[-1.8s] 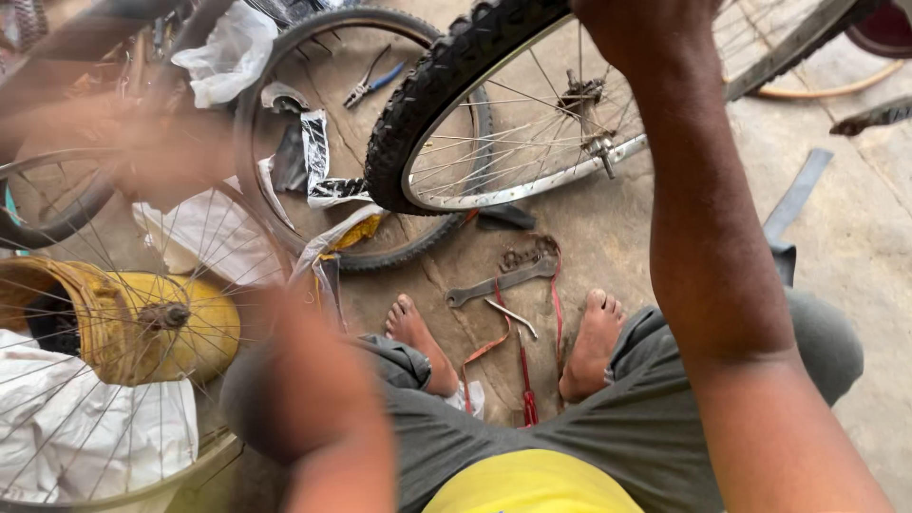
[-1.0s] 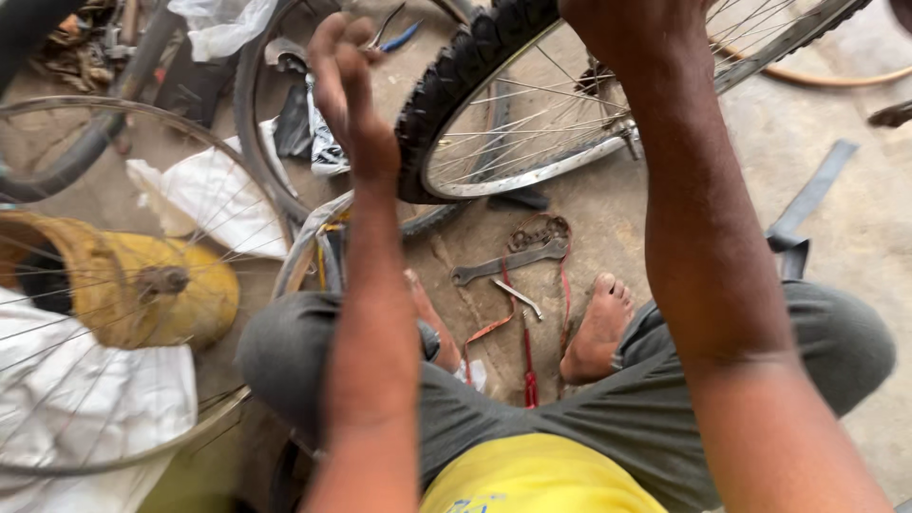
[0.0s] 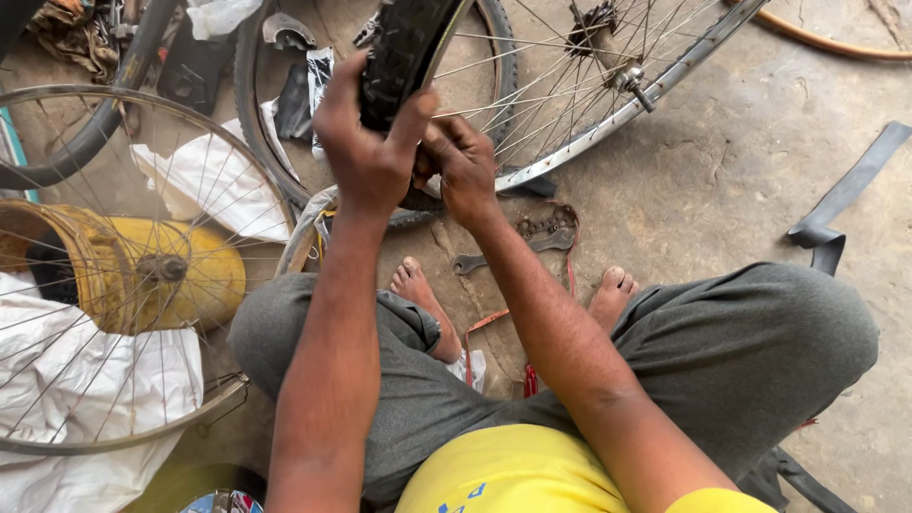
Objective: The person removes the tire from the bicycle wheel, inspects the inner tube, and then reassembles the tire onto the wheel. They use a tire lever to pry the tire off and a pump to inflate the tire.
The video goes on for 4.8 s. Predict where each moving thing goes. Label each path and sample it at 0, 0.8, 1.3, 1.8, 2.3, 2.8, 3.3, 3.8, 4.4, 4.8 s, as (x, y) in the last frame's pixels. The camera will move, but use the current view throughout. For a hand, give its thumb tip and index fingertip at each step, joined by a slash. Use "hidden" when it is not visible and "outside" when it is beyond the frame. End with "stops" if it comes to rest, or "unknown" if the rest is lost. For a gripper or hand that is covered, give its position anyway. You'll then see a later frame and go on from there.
bicycle wheel with knobby black tire: (570, 50) (577, 46) (575, 60) (564, 73) (560, 68) (601, 63) (628, 29) (625, 33) (623, 39) (625, 29)
left hand: (425, 106)/(400, 89) (385, 117)/(359, 124) (392, 134)/(364, 134) (386, 145)/(359, 143) (383, 142)/(359, 138) (463, 127)/(414, 109) (510, 72)/(453, 71) (515, 79)/(460, 76) (510, 77)/(457, 76) (523, 80)/(464, 78)
right hand: (434, 126)/(421, 131) (410, 144)/(403, 135) (415, 142)/(410, 154) (412, 161)/(407, 164) (422, 165)/(422, 143) (476, 119)/(451, 127) (513, 78)/(486, 90) (539, 83)/(496, 84) (527, 83)/(489, 96) (538, 86)/(498, 75)

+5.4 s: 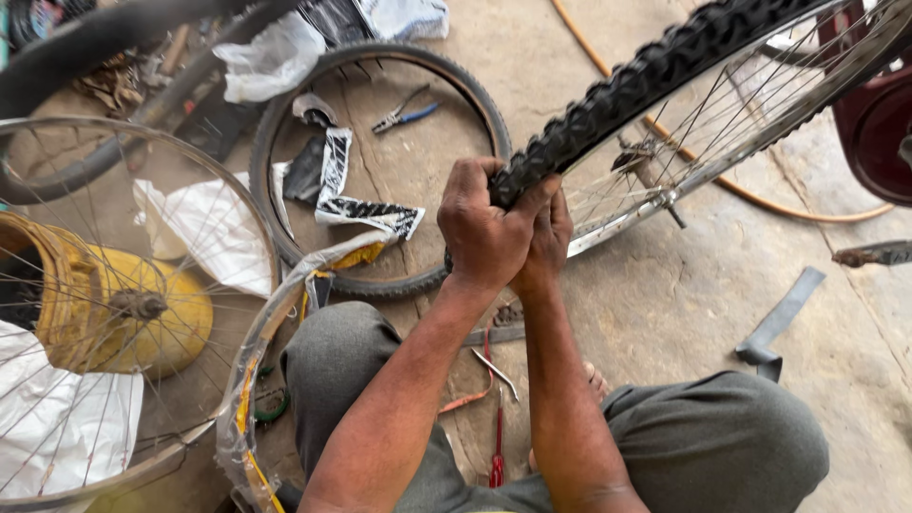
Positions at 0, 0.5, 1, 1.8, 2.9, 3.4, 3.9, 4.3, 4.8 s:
bicycle wheel with knobby black tire: (670, 135) (668, 119) (679, 124) (691, 130) (593, 184) (562, 195) (551, 201) (553, 201) (542, 218)
left hand: (557, 183)/(504, 176) (543, 187)/(493, 181) (560, 190)/(513, 167) (551, 179)/(509, 173) (401, 206)/(391, 226) (413, 205)/(403, 218) (439, 226)/(427, 219) (457, 223)/(443, 210) (470, 235)/(463, 220)
right hand: (547, 190)/(520, 181) (535, 190)/(510, 183) (548, 193)/(533, 183) (546, 183)/(523, 184) (557, 237)/(550, 242) (470, 246)/(464, 236) (468, 232)/(462, 225) (475, 224)/(466, 221) (477, 234)/(461, 221)

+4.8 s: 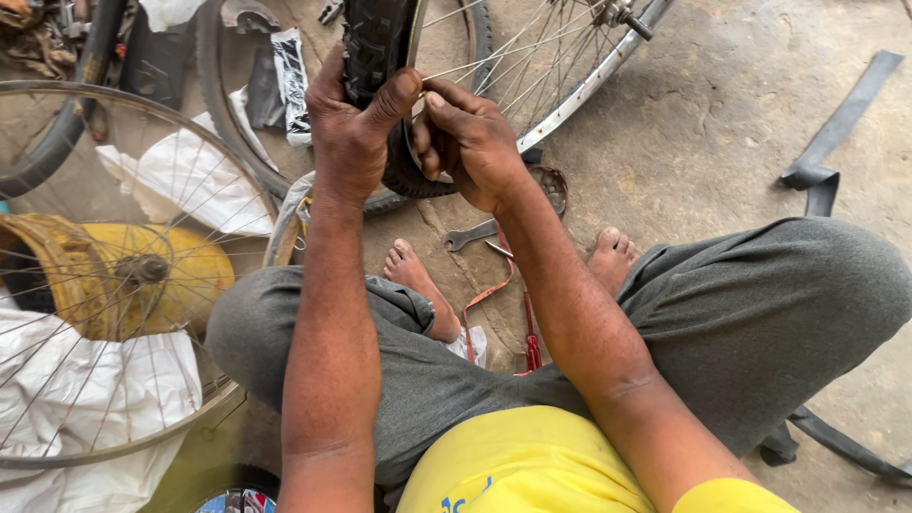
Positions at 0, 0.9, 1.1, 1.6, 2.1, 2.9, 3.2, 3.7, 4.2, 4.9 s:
bicycle wheel with knobby black tire: (499, 50) (508, 93) (507, 94) (516, 25) (534, 17) (564, 1) outside outside outside outside
left hand: (403, 88)/(401, 77) (471, 103)/(452, 102) (478, 97)/(455, 95) (414, 105)/(413, 94) (427, 100)/(425, 95) (449, 98)/(435, 94) (454, 105)/(445, 93) (449, 88)/(443, 86) (469, 103)/(461, 80) (455, 106)/(444, 99)
right hand: (432, 95)/(413, 85) (609, 149)/(603, 158) (535, 186)/(536, 182) (549, 200)/(551, 189) (558, 162)/(554, 162) (472, 91)/(465, 81) (473, 85)/(464, 100) (467, 90)/(456, 90) (463, 93)/(456, 98) (483, 83)/(465, 109)

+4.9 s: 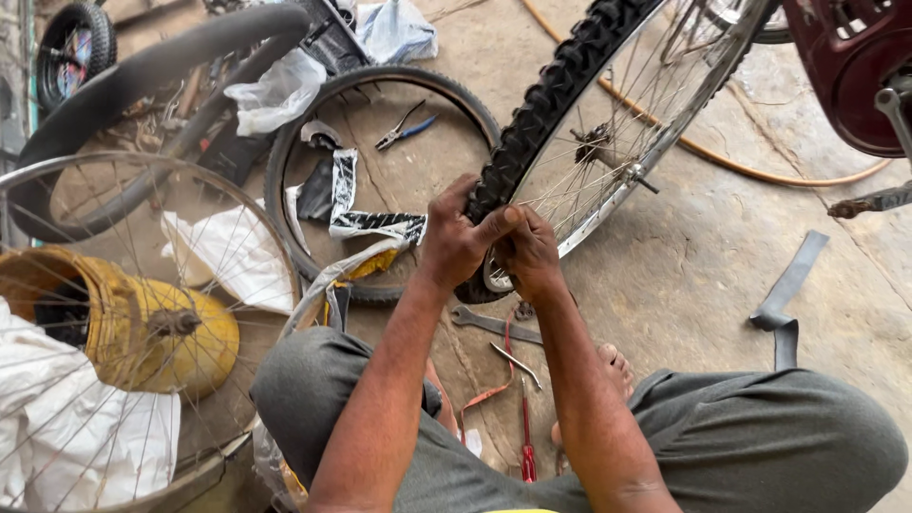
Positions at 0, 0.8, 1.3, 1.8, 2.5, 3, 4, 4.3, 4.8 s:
bicycle wheel with knobby black tire: (606, 140) (612, 138) (615, 129) (620, 123) (625, 127) (625, 120) (626, 124) (629, 121) (641, 124)
left hand: (514, 217)/(497, 213) (519, 218)/(505, 217) (530, 214)/(505, 212) (531, 205)/(509, 199) (537, 198)/(502, 161) (508, 174)/(475, 180) (547, 173)/(520, 176) (565, 178)/(542, 175) (573, 194)/(547, 187)
right hand: (521, 208)/(502, 225) (511, 213)/(499, 231) (517, 211)/(509, 225) (519, 209)/(510, 216) (535, 194)/(520, 212) (512, 184)/(499, 184) (574, 203)/(567, 193) (568, 203)/(564, 190) (562, 195)/(554, 189)

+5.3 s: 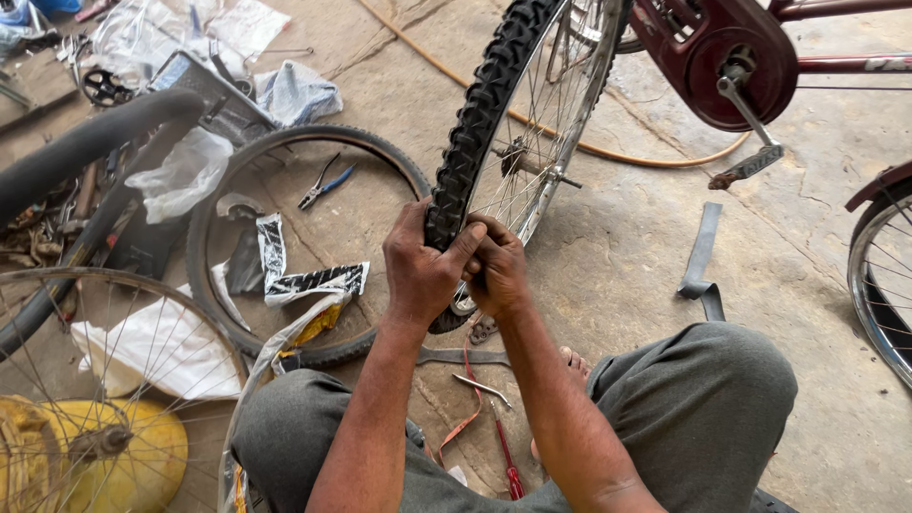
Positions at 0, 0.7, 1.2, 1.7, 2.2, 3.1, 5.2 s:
bicycle wheel with knobby black tire: (524, 150) (518, 152) (514, 156) (515, 160) (516, 163) (522, 163) (506, 212)
left hand: (480, 225)/(457, 216) (476, 232)/(450, 225) (469, 236)/(446, 227) (471, 241)/(447, 232) (466, 244)/(444, 236) (477, 244)/(453, 238) (425, 285)/(423, 269)
right hand: (478, 224)/(470, 217) (484, 216)/(463, 231) (469, 220)/(455, 235) (467, 225)/(456, 236) (463, 238)/(455, 238) (469, 238)/(459, 234) unknown

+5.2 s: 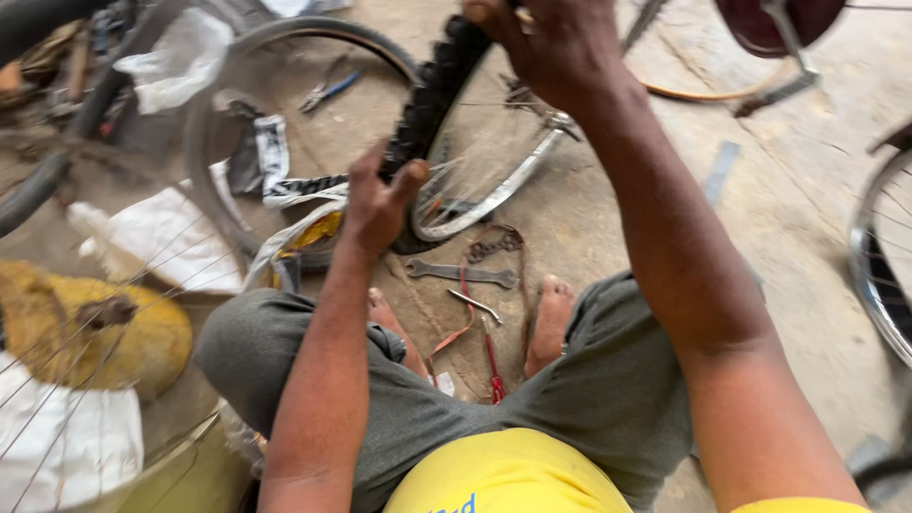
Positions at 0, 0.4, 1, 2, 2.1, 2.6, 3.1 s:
bicycle wheel with knobby black tire: (513, 100) (519, 103) (509, 90) (496, 14) (489, 5) outside (462, 3)
orange air hose: (684, 97) (684, 97) (684, 97) (684, 97) (684, 97) outside (583, 135)
left hand: (423, 166)/(423, 160) (444, 210)/(417, 198) (433, 194)/(413, 187) (423, 95)/(393, 61) (417, 78)/(390, 48) (420, 41)/(391, 19) (441, 84)/(408, 65)

